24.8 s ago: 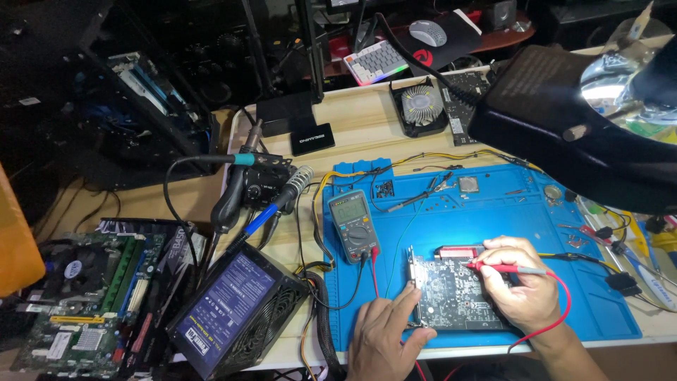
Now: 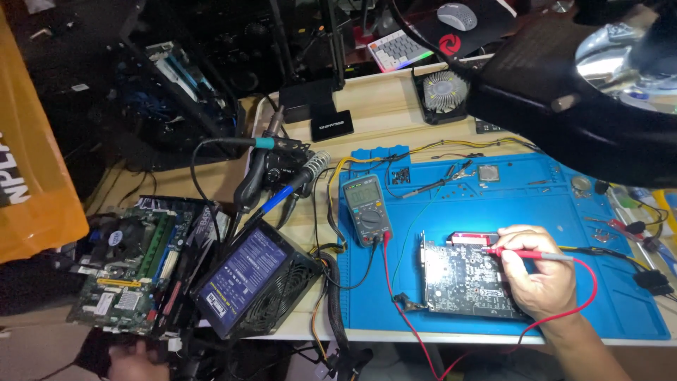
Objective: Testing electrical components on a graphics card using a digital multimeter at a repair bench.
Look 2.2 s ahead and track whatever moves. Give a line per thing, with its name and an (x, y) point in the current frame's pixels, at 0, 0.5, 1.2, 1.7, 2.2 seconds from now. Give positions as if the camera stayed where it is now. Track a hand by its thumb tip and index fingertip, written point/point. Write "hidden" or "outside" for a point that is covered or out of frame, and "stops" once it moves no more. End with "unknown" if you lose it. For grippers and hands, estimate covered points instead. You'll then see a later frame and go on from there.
red multimeter probe: (529, 254) (531, 252) (601, 269) (563, 298) (551, 371)
right hand: (506, 249)/(507, 249) (505, 243)/(509, 247) (583, 252)/(578, 241) (550, 287)/(549, 275) (536, 374)/(529, 356)

